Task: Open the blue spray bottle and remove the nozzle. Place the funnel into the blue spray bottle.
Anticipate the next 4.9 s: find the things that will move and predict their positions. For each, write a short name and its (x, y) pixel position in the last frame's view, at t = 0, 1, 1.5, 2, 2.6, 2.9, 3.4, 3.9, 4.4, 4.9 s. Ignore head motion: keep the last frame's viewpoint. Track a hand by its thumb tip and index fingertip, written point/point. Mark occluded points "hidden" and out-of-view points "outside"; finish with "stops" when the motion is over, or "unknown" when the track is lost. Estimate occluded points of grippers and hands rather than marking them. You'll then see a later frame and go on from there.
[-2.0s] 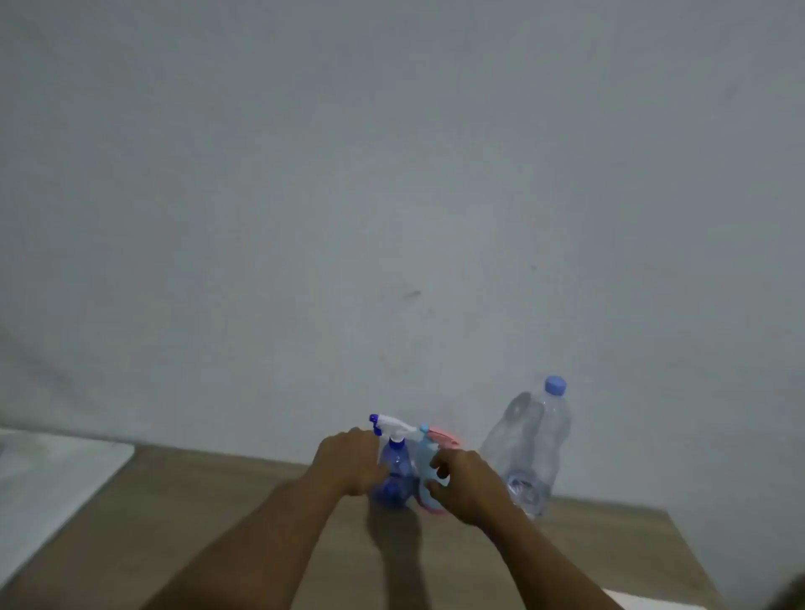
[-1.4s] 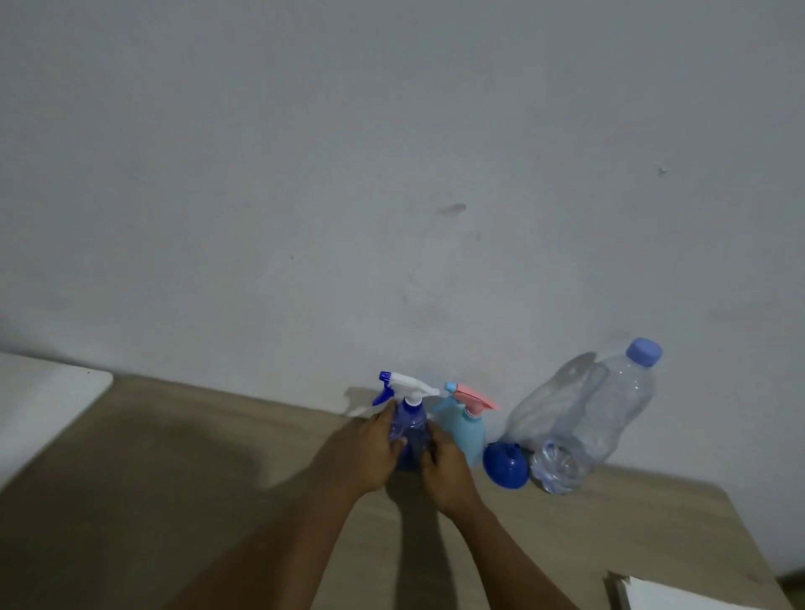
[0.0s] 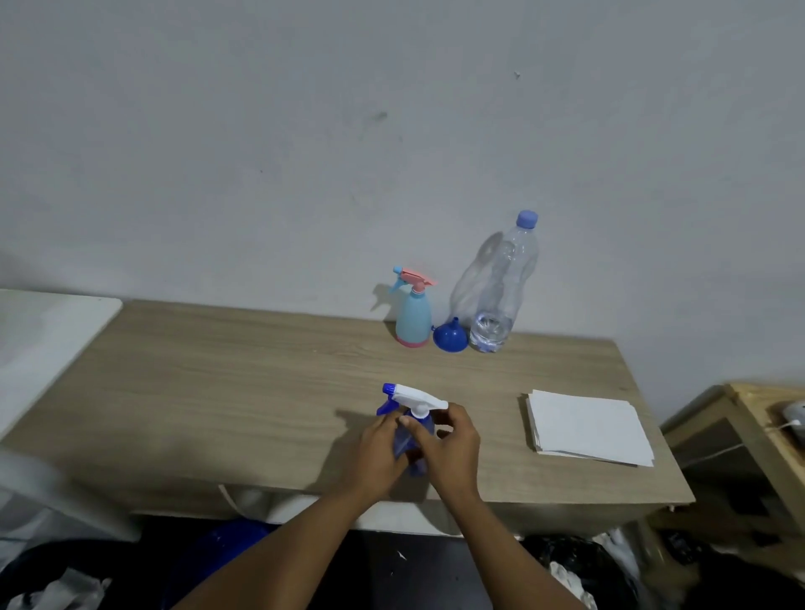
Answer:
white and blue spray nozzle: (411, 399) (410, 414) (409, 414) (409, 412) (412, 406) (471, 305) (453, 396) (439, 398) stops
left hand: (408, 445)/(411, 420) (402, 462)/(413, 437) (405, 456)/(417, 432) (406, 460)/(416, 435) (405, 454)/(415, 429) (415, 464)/(416, 418) (420, 460)/(411, 413) (418, 462)/(409, 415) (410, 453)/(403, 405) (418, 447)/(403, 399)
right hand: (405, 418)/(425, 405) (400, 435)/(422, 417) (411, 433)/(418, 420) (397, 437)/(419, 418) (415, 422)/(414, 413) (467, 330)/(466, 325) (453, 404)/(458, 418) (442, 399)/(445, 416) (451, 343)/(459, 337) (443, 345)/(451, 328)

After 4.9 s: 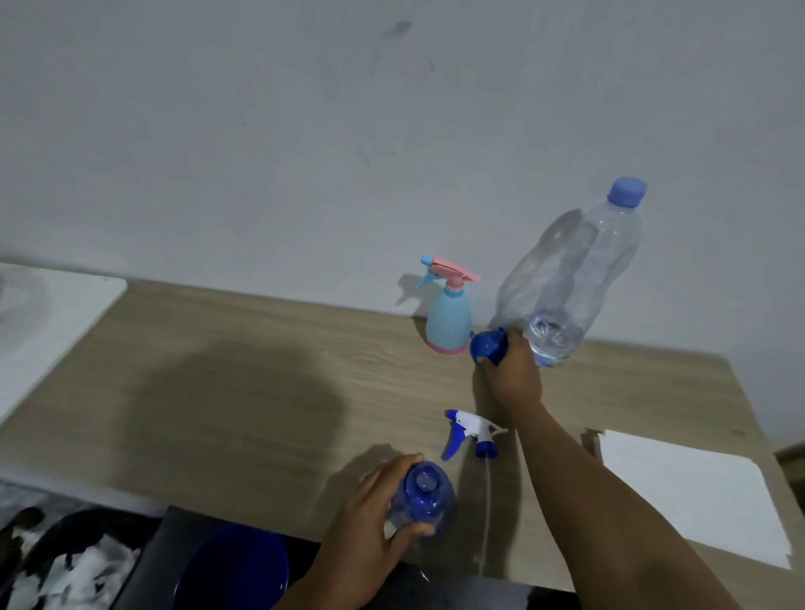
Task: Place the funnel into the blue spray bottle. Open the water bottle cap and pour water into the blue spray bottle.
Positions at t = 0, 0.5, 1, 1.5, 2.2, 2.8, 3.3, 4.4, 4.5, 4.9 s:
translucent blue spray bottle: (423, 501) (423, 512) (416, 529) (417, 543) (438, 538) stops
blue funnel: (488, 346) (539, 436) (470, 487) (420, 477) (435, 488) stops
clear plastic water bottle: (582, 282) (582, 282) (582, 282) (582, 282) (582, 282) (579, 291) (597, 320) (578, 484) stops
light blue bottle cap: (626, 192) (626, 192) (626, 192) (626, 192) (626, 192) (629, 192) (682, 220) (674, 417) stops
left hand: (436, 527)/(420, 452) (425, 529)/(423, 464) (426, 534)/(422, 469) (425, 528)/(419, 499) (333, 411)/(307, 369) (636, 240)/(581, 215) (685, 272)/(631, 232) (673, 489)/(627, 412) (666, 484)/(620, 406) (672, 483)/(640, 419)
right hand: (483, 360)/(495, 338) (519, 446)/(557, 420) (450, 498)/(485, 446) (369, 523)/(417, 411) (563, 385)/(585, 346) (623, 290)/(638, 244) (687, 347)/(705, 273) (646, 428)/(690, 407) (648, 422)/(679, 403) (647, 430)/(657, 374)

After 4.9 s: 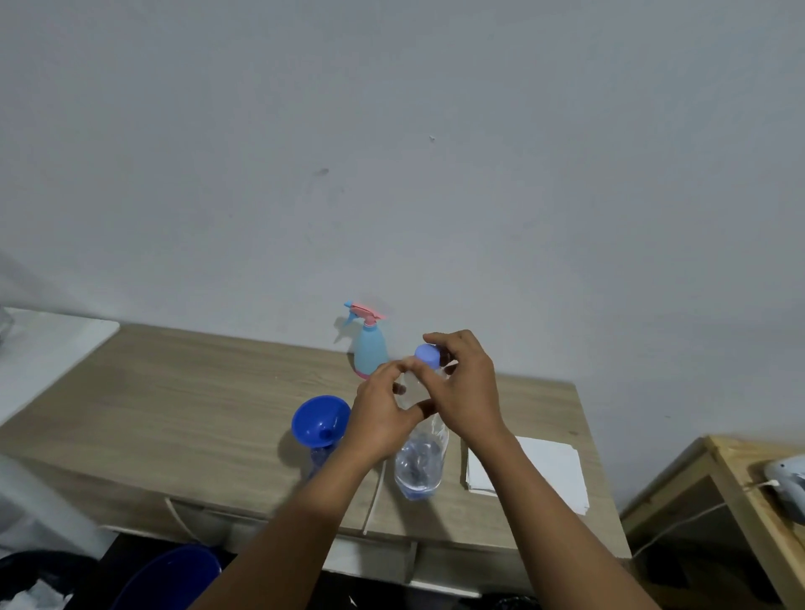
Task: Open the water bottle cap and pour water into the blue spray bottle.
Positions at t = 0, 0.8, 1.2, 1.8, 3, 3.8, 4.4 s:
clear plastic water bottle: (423, 435) (420, 432) (422, 432) (423, 425) (421, 413) (386, 447) (396, 506)
light blue bottle cap: (428, 356) (420, 353) (422, 350) (476, 388) hidden hidden hidden
left hand: (435, 398)/(421, 364) (434, 395)/(411, 355) (436, 395)/(414, 355) (438, 399)/(412, 358) (447, 401)/(418, 361) (333, 460)/(301, 390) (326, 453)/(312, 409)
right hand: (410, 360)/(421, 337) (417, 354)/(415, 340) (419, 357)/(419, 341) (468, 394)/(479, 377) (395, 426)/(449, 376) (352, 443)/(391, 369) (351, 489)/(358, 393)

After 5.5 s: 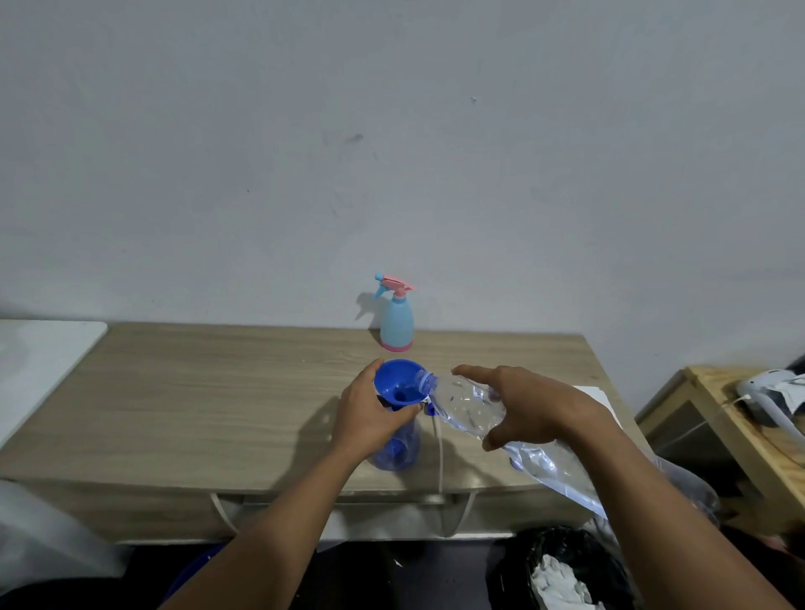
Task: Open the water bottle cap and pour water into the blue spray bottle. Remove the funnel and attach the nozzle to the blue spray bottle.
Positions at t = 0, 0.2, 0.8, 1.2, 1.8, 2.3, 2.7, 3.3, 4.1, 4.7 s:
translucent blue spray bottle: (398, 445) (398, 445) (398, 445) (398, 445) (398, 445) (401, 443) (399, 438) (399, 432) (354, 418) (354, 415)
blue funnel: (400, 382) (402, 382) (404, 384) (405, 386) (403, 386) (402, 384) (405, 368) (415, 360) (405, 414) (386, 431)
clear plastic water bottle: (522, 438) (523, 437) (524, 441) (524, 388) (499, 367) stops
left hand: (424, 406)/(399, 369) (425, 406)/(399, 363) (424, 409)/(408, 370) (422, 411)/(396, 364) (423, 412)/(385, 362) (412, 422)/(400, 400) (409, 420)/(400, 405) (409, 420)/(396, 399) (363, 410)/(352, 389) (363, 409)/(353, 387)
right hand: (483, 442)/(453, 360) (487, 441)/(456, 360) (480, 443)/(463, 355) (496, 373)/(543, 309) (482, 368)/(545, 320) (393, 410)/(432, 348) (389, 395)/(425, 333) (398, 380)/(443, 332) (395, 450)/(413, 409) (381, 441)/(409, 410)

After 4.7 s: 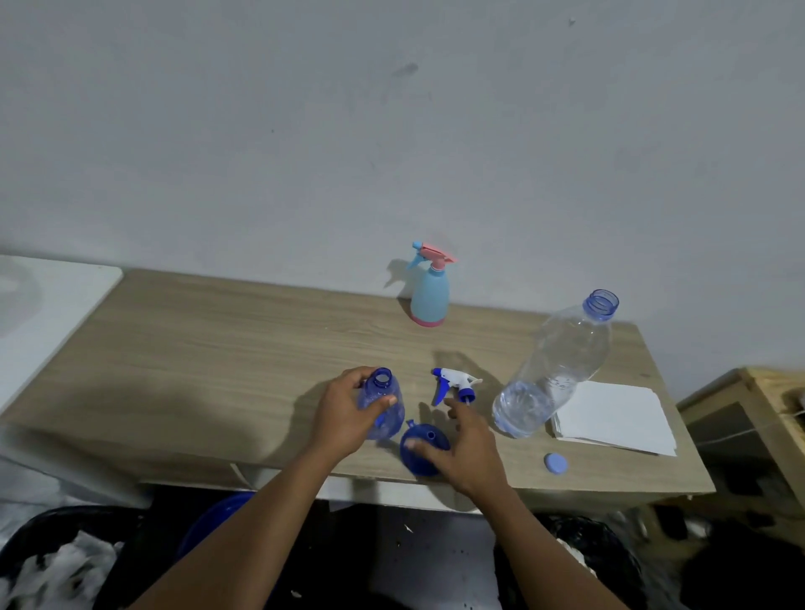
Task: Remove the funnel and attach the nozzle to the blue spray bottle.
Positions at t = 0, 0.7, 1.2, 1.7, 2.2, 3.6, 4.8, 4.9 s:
translucent blue spray bottle: (381, 405) (383, 404) (387, 415) (386, 416) (380, 418) (380, 423) (375, 415) (375, 415)
white and blue spray nozzle: (454, 382) (446, 377) (446, 268) (405, 282) (383, 366) (396, 361) stops
blue funnel: (425, 448) (415, 478) stops
left hand: (392, 400)/(382, 374) (392, 400)/(382, 375) (401, 407)/(389, 385) (402, 403)/(387, 379) (389, 411)/(394, 381) (384, 410)/(392, 394) (386, 414)/(384, 386) (384, 412)/(383, 387)
right hand: (410, 439)/(441, 402) (459, 385)/(440, 388) (446, 299)/(461, 287) (402, 313)/(415, 301) (384, 388)/(390, 381) (372, 392)/(391, 372) (374, 393)/(383, 378) (377, 389)/(383, 381)

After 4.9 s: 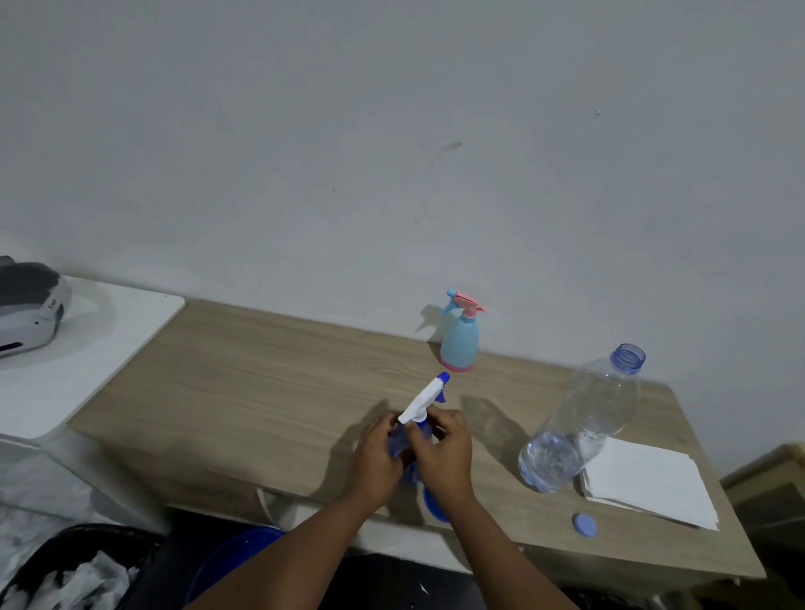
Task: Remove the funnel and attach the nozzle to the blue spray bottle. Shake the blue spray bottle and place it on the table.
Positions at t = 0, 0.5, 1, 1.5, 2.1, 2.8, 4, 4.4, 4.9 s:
translucent blue spray bottle: (405, 449) (406, 449) (405, 458) (403, 443) (452, 479) (496, 543) (422, 357) (400, 324) (403, 329)
white and blue spray nozzle: (424, 399) (426, 401) (428, 405) (449, 392) (445, 378) (448, 428) (430, 306) (400, 282) (401, 281)
left hand: (412, 449)/(414, 424) (409, 442)/(416, 420) (397, 477)/(369, 427) (378, 503)/(335, 444) (378, 506)/(343, 446) (379, 509)/(344, 446) (392, 482)/(348, 417) stops
right hand: (408, 425)/(414, 417) (408, 423)/(413, 421) (405, 429)/(439, 416) (427, 396)/(433, 378) (435, 366)/(423, 384) (443, 407)/(441, 445) (429, 316)/(431, 319) (410, 292)/(407, 294) (410, 295)/(426, 269)

